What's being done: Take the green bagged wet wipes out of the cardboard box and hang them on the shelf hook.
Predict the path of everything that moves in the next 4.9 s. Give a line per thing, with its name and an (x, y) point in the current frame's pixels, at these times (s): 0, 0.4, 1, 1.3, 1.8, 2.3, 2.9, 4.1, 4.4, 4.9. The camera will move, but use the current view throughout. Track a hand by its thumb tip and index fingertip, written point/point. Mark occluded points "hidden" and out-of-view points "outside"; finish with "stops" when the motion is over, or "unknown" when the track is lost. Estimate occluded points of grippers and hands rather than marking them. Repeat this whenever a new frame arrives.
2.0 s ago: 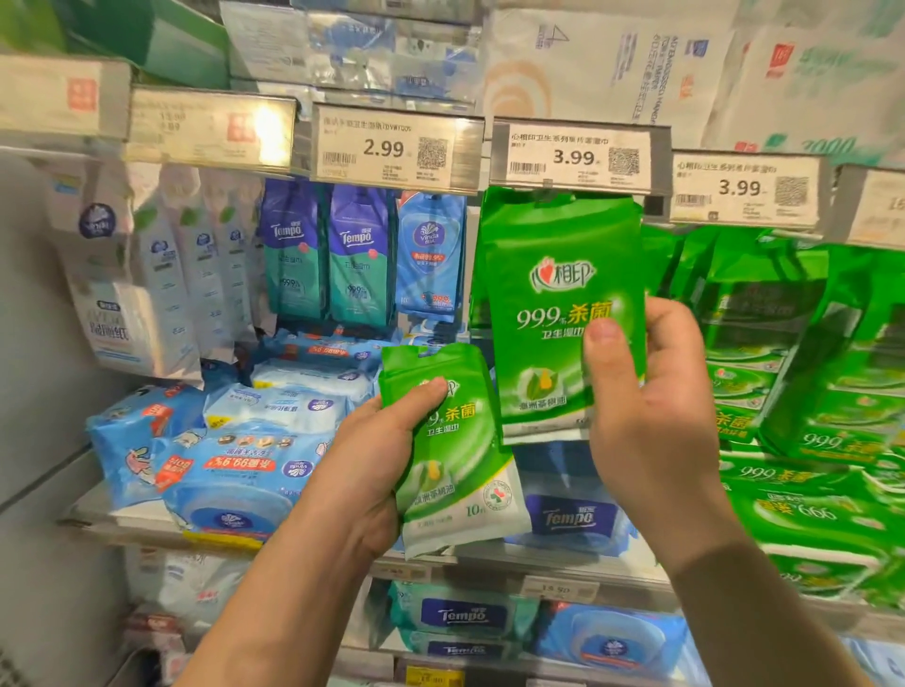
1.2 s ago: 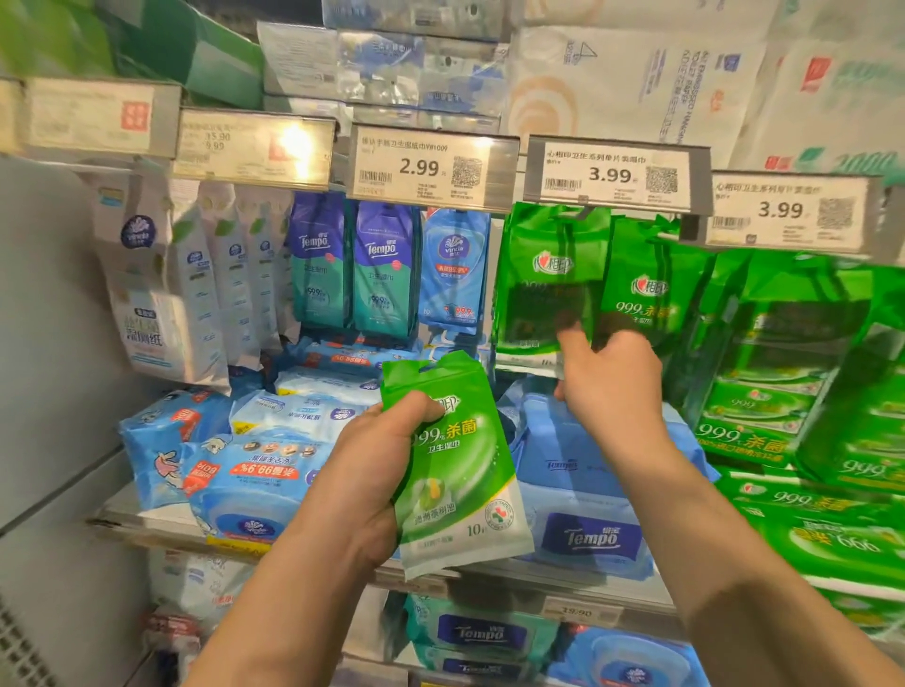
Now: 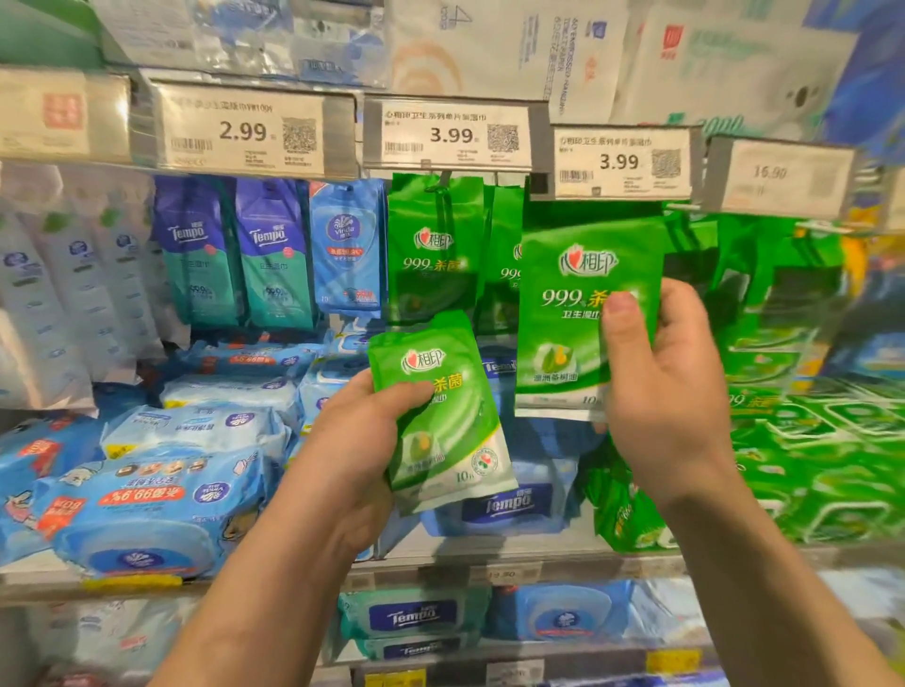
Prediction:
green wet wipes pack: (587, 309) (558, 302) (540, 274) (540, 274) hidden hidden hidden hidden hidden hidden
green wet wipes pack: (438, 411) (419, 412) (452, 390) (552, 329) (582, 310) (562, 284) (509, 315) hidden hidden hidden
left hand: (437, 387)/(442, 368) (419, 389)/(422, 364) (448, 370)/(450, 339) (518, 346)/(532, 302) (550, 354)/(554, 353) (521, 329)/(492, 368) (308, 554)/(249, 480) unknown
right hand: (618, 293)/(610, 285) (577, 322)/(583, 371) (556, 335)/(561, 375) (562, 356)/(552, 373) (595, 337)/(593, 382) (560, 318)/(571, 389) (366, 481)/(371, 499) unknown

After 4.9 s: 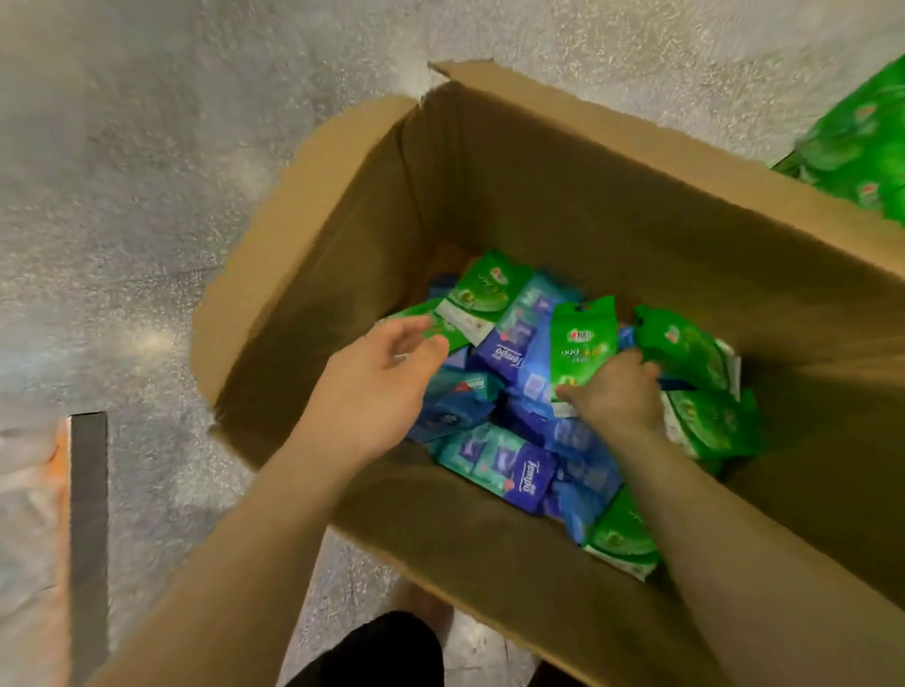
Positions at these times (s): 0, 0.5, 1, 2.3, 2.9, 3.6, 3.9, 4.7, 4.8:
green wet wipes pack: (581, 351) (420, 353) (374, 355) (341, 360) (412, 351) hidden hidden hidden hidden
green wet wipes pack: (484, 296) (484, 296) (482, 288) (385, 363) (464, 360) hidden hidden hidden hidden
green wet wipes pack: (424, 323) (424, 323) (424, 323) (460, 298) (579, 360) (521, 376) (506, 382) hidden hidden
green wet wipes pack: (686, 348) (686, 348) (686, 348) (686, 348) (686, 348) (674, 339) (668, 349) (700, 412) (760, 453)
left hand: (442, 332)/(433, 317) (440, 324)/(439, 325) (399, 343)/(385, 321) (396, 366)/(386, 332) (470, 365)/(451, 321) (551, 368)/(565, 352) (531, 375)/(547, 361) (663, 358)/(622, 332) (836, 435)/(708, 354)
right hand: (554, 391)/(621, 369) (446, 357)/(429, 368) (454, 324)/(493, 275) (459, 308)/(465, 314) (625, 314)/(608, 306) (664, 361)/(692, 339) (655, 392)/(690, 350) (682, 412)/(729, 353) (770, 486)/(824, 363)

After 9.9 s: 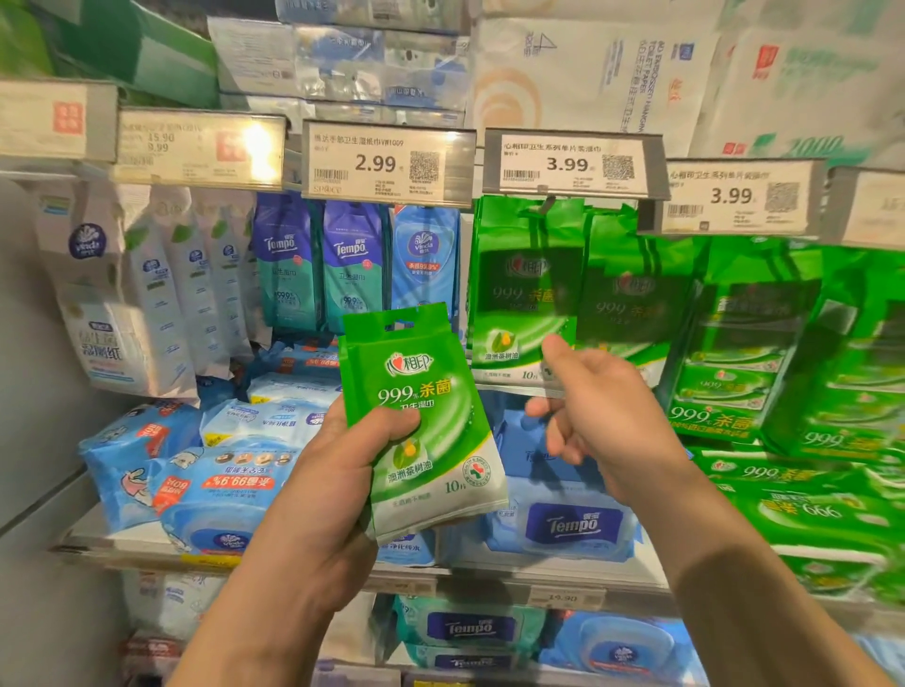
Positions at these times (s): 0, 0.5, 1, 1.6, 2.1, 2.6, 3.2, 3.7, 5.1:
green wet wipes pack: hidden hidden (520, 433) (525, 436) (541, 426) (662, 365) (651, 345) (626, 328) hidden
green wet wipes pack: (424, 418) (547, 432) (690, 329) (674, 348) (639, 321) hidden hidden hidden hidden
green wet wipes pack: (523, 295) (509, 276) stops
left hand: (424, 420)/(422, 382) (535, 442)/(512, 383) (557, 450)/(547, 391) (560, 446)/(554, 388) (553, 415)/(567, 378) (674, 345)/(689, 310) (666, 331)/(672, 308) (633, 366)/(617, 391) unknown
right hand: (551, 331)/(545, 372) (572, 417)/(549, 423) (729, 330)/(693, 329) (709, 323)/(672, 348) (676, 359)/(675, 393) (732, 358)/(682, 388) (727, 327)/(673, 360) (665, 348)/(675, 408) outside

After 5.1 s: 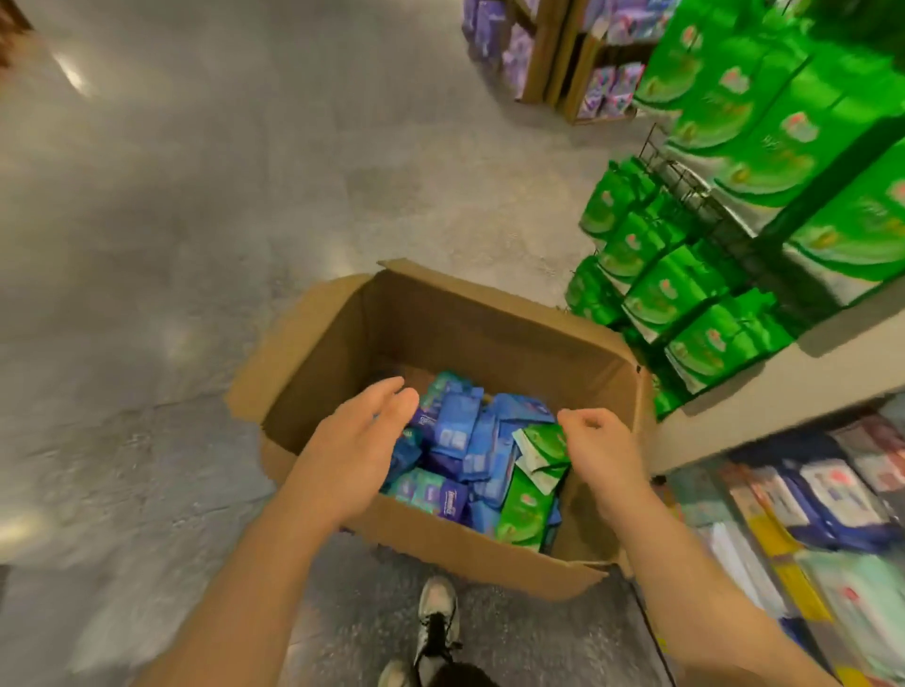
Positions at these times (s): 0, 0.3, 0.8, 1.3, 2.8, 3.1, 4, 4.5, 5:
green wet wipes pack: (543, 445) (543, 445) (550, 441) (484, 424) hidden hidden hidden hidden hidden
green wet wipes pack: (542, 475) (542, 475) (531, 468) (477, 478) hidden hidden hidden hidden hidden
green wet wipes pack: (523, 511) (523, 511) (523, 511) (523, 511) outside hidden hidden hidden hidden
left hand: (413, 389)/(409, 375) (443, 378)/(440, 372) (459, 400)/(455, 397) (494, 407)/(487, 414) outside unknown
right hand: (562, 408)/(558, 429) (545, 439)/(540, 450) (538, 431)/(544, 456) (484, 430)/(481, 424) outside unknown

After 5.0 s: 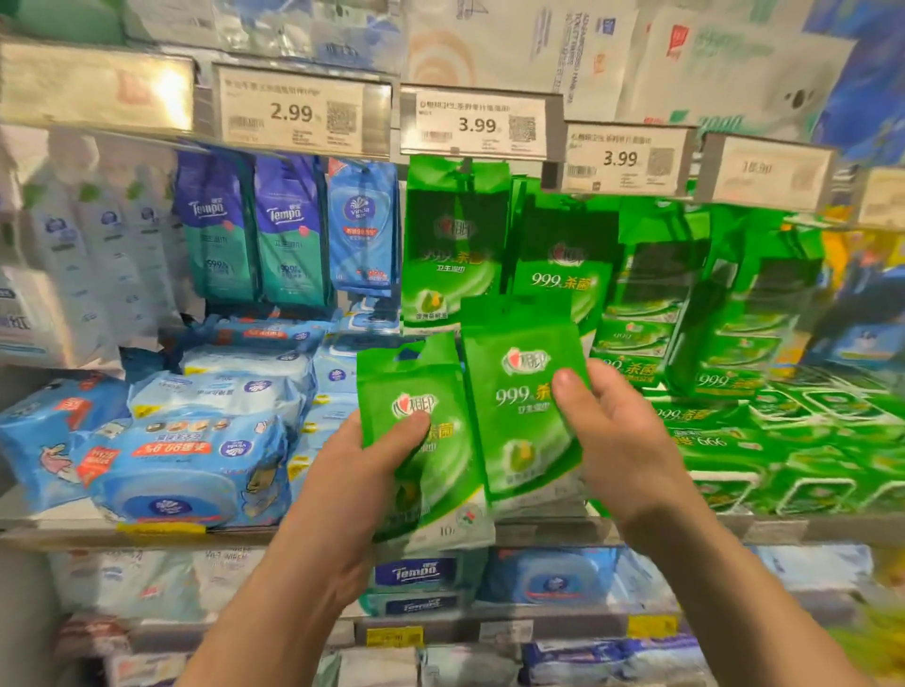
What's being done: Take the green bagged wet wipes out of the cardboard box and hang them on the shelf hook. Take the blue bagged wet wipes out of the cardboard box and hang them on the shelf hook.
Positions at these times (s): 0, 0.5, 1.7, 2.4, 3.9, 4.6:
green wet wipes pack: (526, 404) (586, 295) (576, 267) hidden hidden hidden
green wet wipes pack: (421, 442) (445, 422) (465, 275) (410, 268) hidden hidden
left hand: (433, 413)/(435, 406) (459, 397)/(460, 383) (467, 244)/(477, 270) (179, 604)/(196, 614) unknown
right hand: (547, 369)/(530, 380) (628, 242)/(610, 305) (502, 275)/(509, 325) (305, 508)/(294, 544) outside unknown

